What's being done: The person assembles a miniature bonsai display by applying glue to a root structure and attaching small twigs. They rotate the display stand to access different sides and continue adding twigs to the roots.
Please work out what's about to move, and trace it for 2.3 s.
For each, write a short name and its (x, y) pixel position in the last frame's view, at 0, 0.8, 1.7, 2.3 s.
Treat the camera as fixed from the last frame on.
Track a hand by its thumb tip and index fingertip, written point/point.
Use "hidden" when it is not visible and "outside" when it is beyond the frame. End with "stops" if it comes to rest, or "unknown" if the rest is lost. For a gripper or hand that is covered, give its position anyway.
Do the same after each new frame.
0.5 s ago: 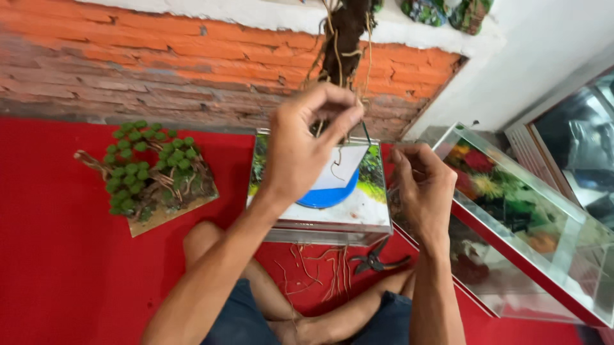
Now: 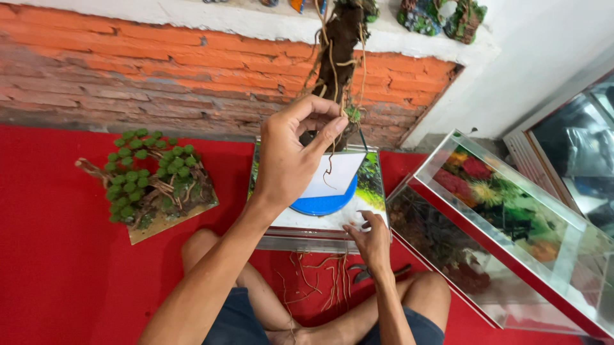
small white glue bottle: (365, 223) (390, 168) (388, 87) (388, 77)
thin tan twig: (334, 146) (337, 73) (351, 61) (357, 65)
left hand: (344, 118)/(342, 116) (343, 50)/(347, 48) (352, 60)/(348, 56) (352, 59)/(350, 60)
right hand: (345, 227)/(358, 216) (380, 174)/(389, 174) (382, 96)/(387, 99) (379, 74)/(385, 83)

